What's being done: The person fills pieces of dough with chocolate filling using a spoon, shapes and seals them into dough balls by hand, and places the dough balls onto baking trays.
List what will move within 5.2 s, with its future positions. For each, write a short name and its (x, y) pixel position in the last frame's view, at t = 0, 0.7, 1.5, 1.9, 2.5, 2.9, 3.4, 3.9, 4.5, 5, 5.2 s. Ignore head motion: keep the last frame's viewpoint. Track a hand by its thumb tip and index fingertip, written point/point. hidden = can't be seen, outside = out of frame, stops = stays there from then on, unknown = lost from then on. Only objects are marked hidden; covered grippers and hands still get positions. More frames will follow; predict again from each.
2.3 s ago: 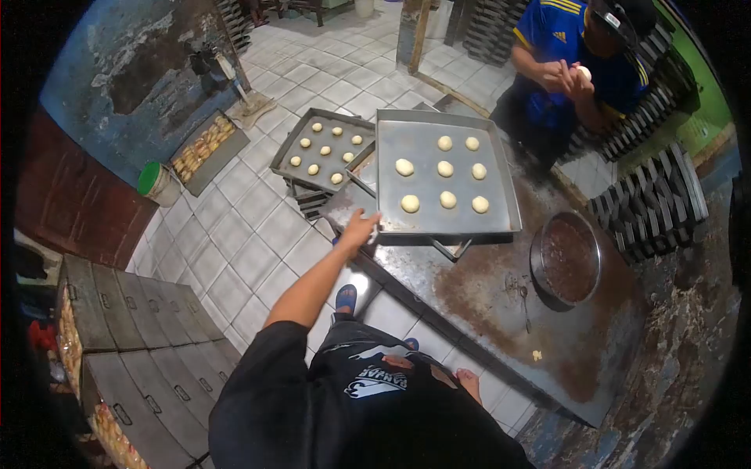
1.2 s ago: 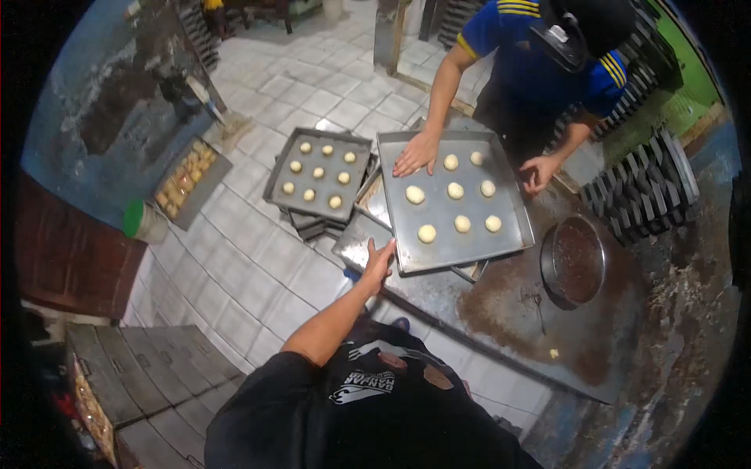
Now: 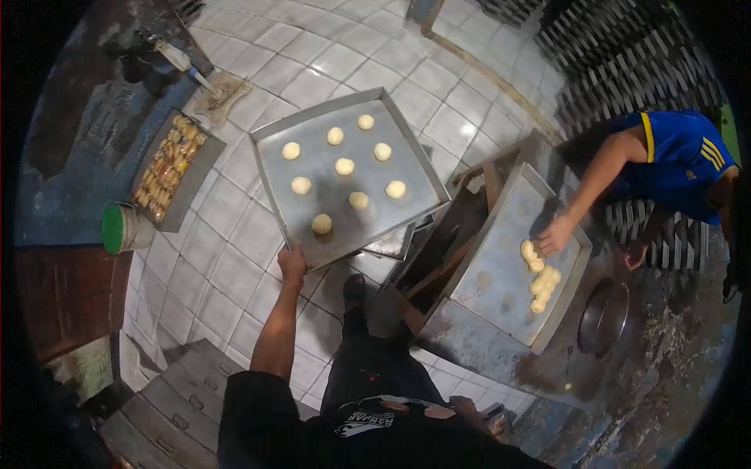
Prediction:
square metal baking tray: (346, 174) (361, 185) (371, 199) stops
metal spoon: (569, 358) (569, 358) (569, 358) (569, 358) (563, 352) (592, 357) (591, 347) (565, 360) (561, 354) stops
pale yellow dough ball: hidden hidden (522, 415) (536, 421) (568, 375) (572, 368) (578, 354) (561, 339) (572, 386) (554, 405) (551, 416)
left hand: (298, 244)/(302, 248) (320, 248)/(309, 242) (541, 427)/(534, 429) (557, 430)/(551, 429) (579, 396)/(585, 380) (586, 383)/(593, 366) (594, 367)/(597, 357) (574, 355)/(578, 346) (594, 402)/(590, 398) (573, 422)/(573, 412) (577, 428)/(577, 415)
right hand: (449, 400)/(448, 397) (531, 317)/(521, 321) (537, 442)/(541, 438) (554, 444)/(557, 438) (570, 366)/(571, 364) (602, 373)/(600, 370) (606, 364)/(603, 364) (578, 384)/(580, 377) (591, 406)/(596, 397) (587, 428)/(597, 412) (574, 428)/(579, 417)

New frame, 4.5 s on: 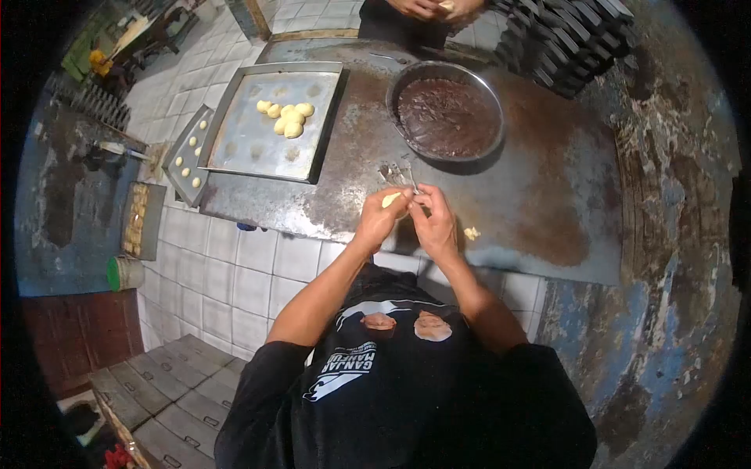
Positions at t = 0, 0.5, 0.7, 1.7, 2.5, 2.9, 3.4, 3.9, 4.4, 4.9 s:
pale yellow dough ball: (391, 200) (356, 234) (336, 245) hidden (228, 148) stops
pale yellow dough ball: hidden hidden hidden hidden hidden hidden hidden hidden (275, 154) (356, 239)
left hand: (409, 193)/(412, 195) (381, 244)/(376, 227) (350, 239)/(343, 215) (187, 215)/(193, 212) (184, 233)/(190, 231) (182, 248)/(182, 243) (188, 225)/(187, 220) (173, 192)/(172, 184) (233, 184)/(238, 181) (348, 220)/(352, 239)
right hand: (413, 205)/(419, 186) (389, 237)/(393, 195) (347, 242)/(337, 215) (217, 154)/(215, 144) (207, 165)/(205, 162) (224, 282)/(219, 273) (215, 162)/(212, 158) (222, 199)/(225, 204) (277, 156)/(280, 160) (356, 245)/(358, 236)

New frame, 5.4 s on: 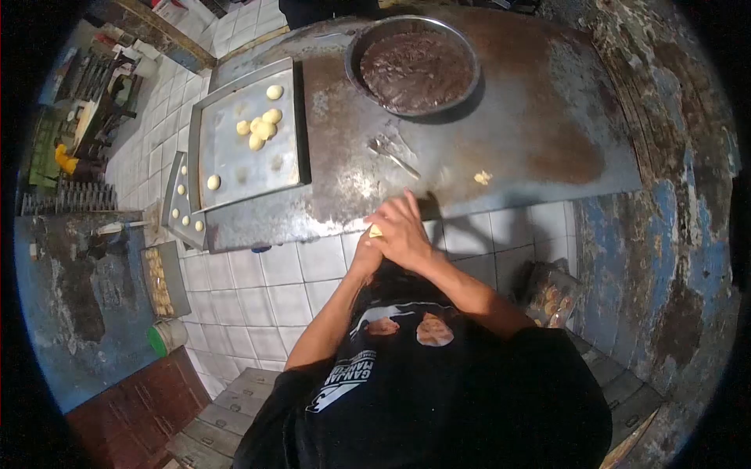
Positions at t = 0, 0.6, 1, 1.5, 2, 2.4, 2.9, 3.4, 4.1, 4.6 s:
metal spoon: (392, 157) (399, 107) (380, 104) (396, 160) stops
pale yellow dough ball: (375, 231) (344, 135) (365, 112) (384, 171) (394, 199) (335, 215) (250, 198) (245, 186) (239, 173) (239, 173)
pale yellow dough ball: hidden hidden hidden hidden hidden hidden hidden hidden (270, 189) (386, 240)
left hand: (386, 236)/(389, 224) (350, 126)/(343, 106) (368, 103)/(349, 89) (395, 178)/(382, 152) (418, 202)/(410, 184) (313, 208)/(328, 190) (224, 197)/(226, 196) (209, 237)/(206, 231) (252, 180)/(272, 180) (398, 232)/(395, 219)
right hand: (373, 230)/(374, 222) (401, 95)/(407, 97) (389, 101)/(388, 98) (396, 155)/(396, 143) (416, 199)/(414, 188) (338, 221)/(337, 194) (218, 195)/(223, 191) (224, 180)/(219, 169) (272, 195)/(272, 180) (394, 236)/(390, 227)

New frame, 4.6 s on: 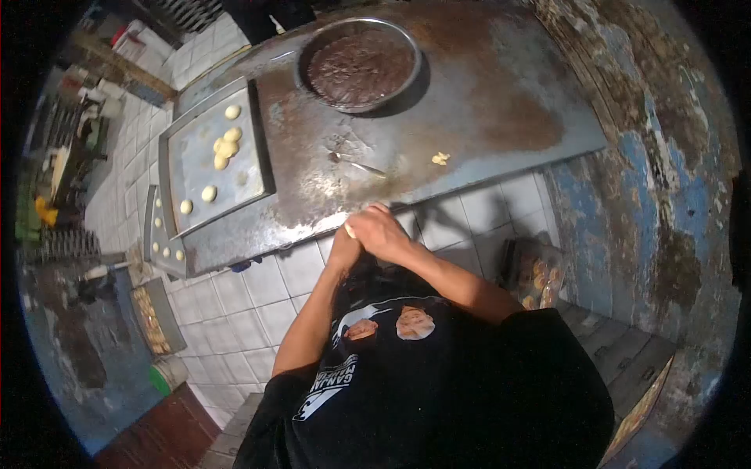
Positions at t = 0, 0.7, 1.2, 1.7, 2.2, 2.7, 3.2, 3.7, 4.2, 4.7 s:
metal spoon: (353, 164) (353, 164) (353, 164) (353, 164) (344, 157) (335, 97) (314, 97) (332, 119) (350, 141) (350, 141)
pale yellow dough ball: (351, 230) (434, 160) (448, 157) (428, 153) (322, 189) (292, 132) (319, 109) (345, 154) (359, 172) (312, 213)
left hand: (362, 222)/(358, 211) (449, 158)/(448, 151) (443, 143)/(454, 152) (399, 148)/(408, 154) (333, 185)/(317, 160) (296, 113)/(287, 101) (308, 97)/(295, 86) (359, 157)/(339, 133) (381, 160)/(370, 141) (307, 213)/(296, 193)
right hand: (355, 223)/(350, 215) (474, 183)/(473, 171) (454, 157)/(466, 136) (438, 154)/(446, 138) (353, 161)/(355, 153) (337, 90)/(343, 93) (316, 110)/(315, 101) (347, 132)/(344, 116) (382, 161)/(378, 151) (307, 210)/(291, 190)

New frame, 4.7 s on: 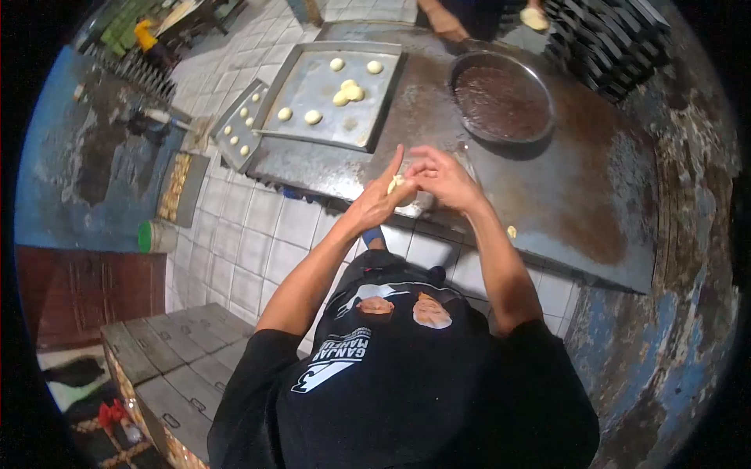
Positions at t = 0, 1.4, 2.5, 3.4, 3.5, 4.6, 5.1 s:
metal spoon: (466, 158) (466, 158) (466, 158) (469, 132) (469, 129) (462, 161) (467, 172)
pale yellow dough ball: (400, 189) (297, 89) stops
pale yellow dough ball: hidden hidden (423, 171) (426, 113) (422, 102) (363, 174) (408, 150)
left hand: (411, 182)/(408, 162) (249, 124)/(250, 118) (416, 151)/(421, 171) (436, 128)/(434, 110) (431, 112)/(430, 99) (375, 177)/(369, 166) (418, 161)/(414, 139)
right hand: (413, 180)/(408, 157) (289, 59)/(296, 65) (420, 175)/(424, 169) (467, 140)/(468, 142) (473, 139)/(473, 140) (459, 176)/(456, 181) (474, 186)/(477, 187)

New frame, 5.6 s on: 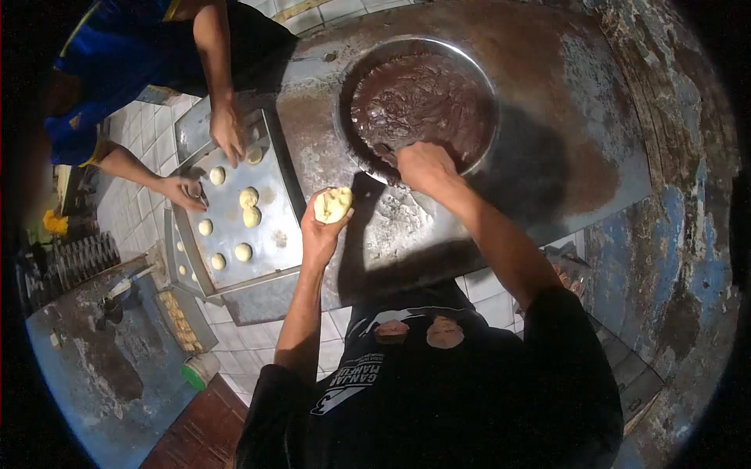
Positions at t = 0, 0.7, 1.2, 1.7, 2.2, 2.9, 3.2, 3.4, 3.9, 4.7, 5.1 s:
metal spoon: (392, 157) (373, 164) (416, 213) (416, 213) (416, 213) (416, 213) (416, 213) (416, 213) (416, 213) (416, 213) (411, 219)
pale yellow dough ball: (332, 205) (342, 177) (398, 249) (446, 319) (386, 339) (257, 192) stops
pale yellow dough ball: (251, 216) (251, 216) (251, 216) (251, 216) (251, 216) (251, 216) (251, 216) (251, 216) (288, 283) (403, 296) (353, 247)
left hand: (352, 212)/(336, 191) (361, 181)/(333, 163) (412, 268)/(398, 238) (477, 327)/(472, 305) (394, 345)/(390, 322) (240, 307)/(236, 294) (235, 321)/(234, 311) (235, 315)/(232, 306) (254, 303)/(262, 293) (418, 305)/(411, 284) (378, 265)/(366, 240)
right hand: (407, 158)/(408, 162) (386, 185)/(381, 178) (436, 249)/(435, 224) (472, 316)/(474, 303) (401, 376)/(392, 365) (249, 203)/(252, 186) (244, 205)/(242, 189) (234, 197)/(235, 184) (267, 310)/(259, 297) (420, 307)/(419, 301) (417, 237)/(415, 236)

